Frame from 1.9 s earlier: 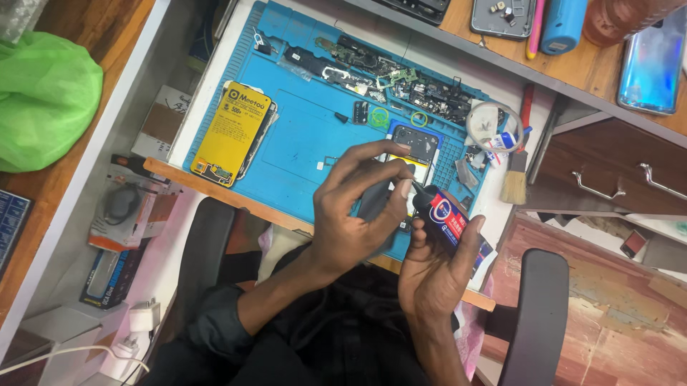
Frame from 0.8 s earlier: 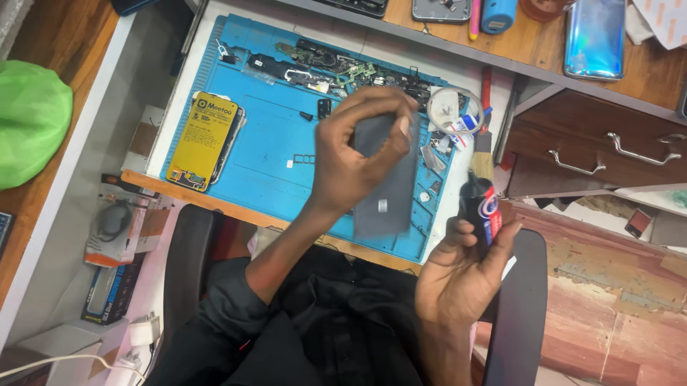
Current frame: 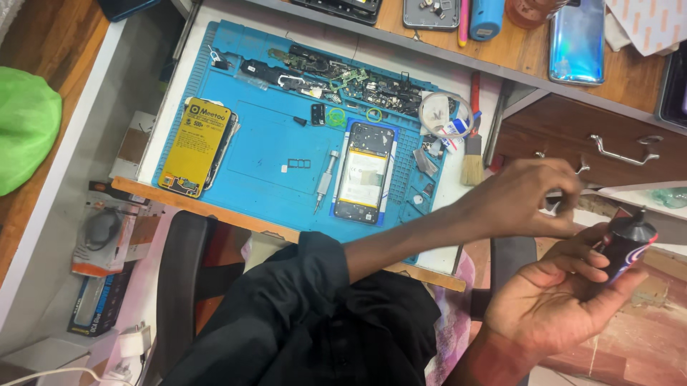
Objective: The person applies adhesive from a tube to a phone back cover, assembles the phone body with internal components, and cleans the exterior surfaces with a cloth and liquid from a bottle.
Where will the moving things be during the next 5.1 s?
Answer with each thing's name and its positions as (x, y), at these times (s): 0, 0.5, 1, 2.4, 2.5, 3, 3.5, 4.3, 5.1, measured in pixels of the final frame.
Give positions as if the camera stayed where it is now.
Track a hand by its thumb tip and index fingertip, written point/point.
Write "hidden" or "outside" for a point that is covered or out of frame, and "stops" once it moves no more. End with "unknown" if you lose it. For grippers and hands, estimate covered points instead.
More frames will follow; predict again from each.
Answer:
red and blue adhesive tube: (623, 249) (567, 235) (374, 203) (344, 204) (344, 204) (359, 199) (354, 198) (359, 196) (368, 192)
dark grey phone back cover: (420, 200) (445, 210) (341, 210) (329, 208) (329, 208) (330, 203) stops
left hand: (579, 229)/(564, 212) (481, 160)/(499, 147) (290, 136)/(370, 144) (289, 135)/(359, 137) (288, 136)/(359, 138) (289, 135)/(360, 138) (287, 136)/(360, 136) (288, 135)/(359, 135) (288, 135)/(358, 130)
right hand: (647, 274)/(647, 228) (609, 262)/(581, 208) (384, 200)/(371, 171) (342, 201)/(343, 170) (342, 201)/(344, 172) (365, 193)/(360, 165) (361, 191)/(357, 166) (362, 187)/(367, 163) (373, 187)/(376, 161)

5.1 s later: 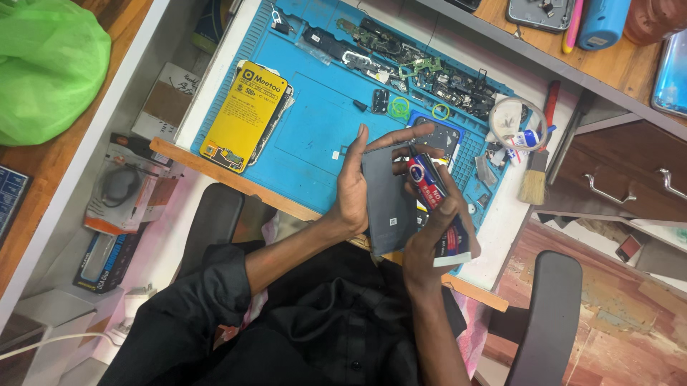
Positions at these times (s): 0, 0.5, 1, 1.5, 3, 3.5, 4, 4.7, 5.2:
red and blue adhesive tube: (436, 202) (436, 201) (434, 203) (481, 212) (401, 223) (391, 222) (393, 222) (402, 220) (403, 219)
dark grey phone back cover: (389, 200) (389, 200) (389, 201) (394, 183) (404, 173) stops
left hand: (357, 124)/(430, 130) (357, 124)/(430, 129) (357, 124)/(429, 128) (340, 116)/(396, 105) (398, 140)/(445, 130) (399, 146)/(447, 133) (399, 147)/(448, 133) (399, 149)/(445, 137) (396, 146)/(443, 131)
right hand: (450, 200)/(445, 168) (451, 199)/(446, 167) (449, 200)/(445, 169) (510, 230)/(487, 178) (413, 226)/(398, 190) (399, 223)/(389, 189) (401, 221)/(390, 189) (414, 216)/(401, 186) (417, 216)/(405, 186)

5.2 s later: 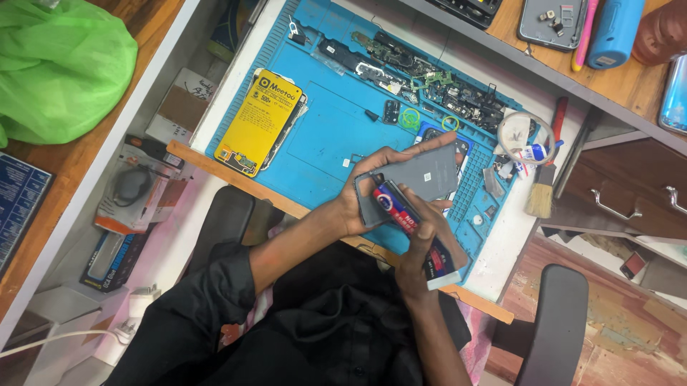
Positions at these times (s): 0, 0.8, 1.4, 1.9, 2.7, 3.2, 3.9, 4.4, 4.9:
red and blue adhesive tube: (411, 225) (408, 225) (408, 224) (412, 222) (419, 218) (423, 217) (433, 209) stops
dark grey phone back cover: (409, 182) (406, 181) (405, 179) (405, 178) (405, 176) (406, 173) (396, 183) stops
left hand: (405, 154)/(450, 140) (399, 151)/(448, 132) (401, 147)/(448, 132) (401, 147)/(446, 132) (402, 145)/(448, 133) (401, 134)/(449, 127) (392, 130)/(443, 127) (391, 128)/(447, 128) (386, 127)/(444, 137)
right hand: (426, 222)/(412, 193) (426, 221)/(411, 193) (424, 219)/(409, 192) (429, 217)/(414, 189) (438, 213)/(422, 187) (441, 213)/(424, 186) (453, 207)/(433, 180) stops

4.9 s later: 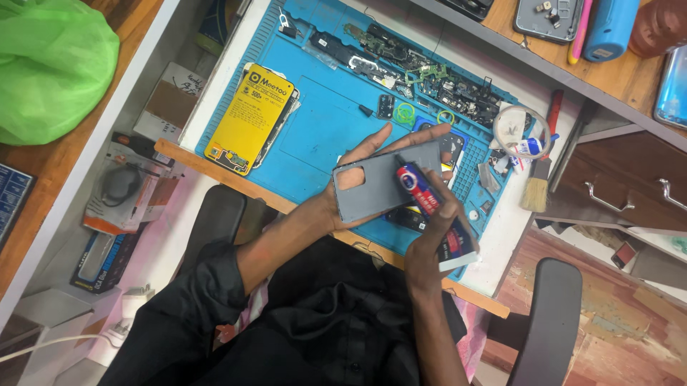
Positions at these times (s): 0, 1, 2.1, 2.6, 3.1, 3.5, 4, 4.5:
red and blue adhesive tube: (432, 207) (441, 205) (445, 205) (453, 205) (454, 204) (450, 203) (456, 203) (501, 216)
left hand: (382, 122)/(441, 131) (384, 121)/(443, 131) (385, 122)/(443, 131) (385, 122)/(443, 132) (387, 125)/(446, 134) (392, 135)/(444, 132) (389, 143)/(439, 133) (408, 161)/(442, 137)
right hand: (450, 202)/(433, 175) (460, 204)/(443, 174) (462, 206)/(448, 173) (472, 206)/(460, 171) (474, 205)/(463, 173) (470, 205)/(461, 171) (475, 207)/(467, 173) (533, 231)/(509, 182)

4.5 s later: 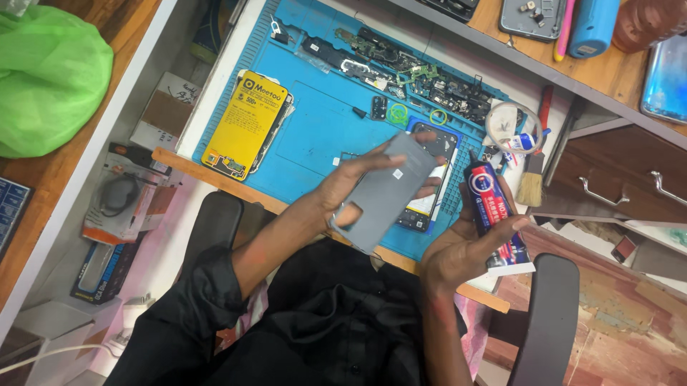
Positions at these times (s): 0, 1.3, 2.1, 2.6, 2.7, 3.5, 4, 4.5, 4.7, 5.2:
red and blue adhesive tube: (494, 212) (413, 186) (414, 191) (416, 190) (422, 189) (426, 190) (424, 192) (424, 191) (423, 190) (432, 193)
dark grey phone back cover: (384, 192) (378, 186) (382, 184) (385, 184) (387, 184) (386, 182) (384, 183) (385, 181) stops
left hand: (400, 160)/(433, 136) (359, 120)/(417, 128) (359, 121)/(419, 124) (353, 125)/(419, 116) (352, 131)/(416, 119) stops
right hand: (525, 226)/(501, 178) (426, 184)/(418, 151) (425, 188)/(412, 154) (431, 192)/(421, 154) (440, 192)/(423, 153) (445, 191)/(423, 153) (445, 192)/(422, 156) (445, 197)/(421, 154) (445, 195)/(422, 154) (454, 199)/(431, 154)

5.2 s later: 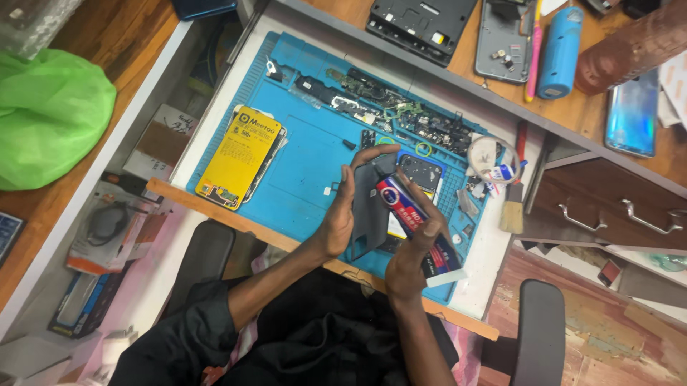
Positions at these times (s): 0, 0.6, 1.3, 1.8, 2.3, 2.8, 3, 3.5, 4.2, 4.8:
right hand: (433, 227)/(411, 185) (425, 227)/(404, 189) (423, 225)/(406, 189) (428, 223)/(412, 189) (429, 222)/(415, 188) (434, 222)/(418, 187) (431, 219)/(416, 187) (435, 220)/(422, 185) stops

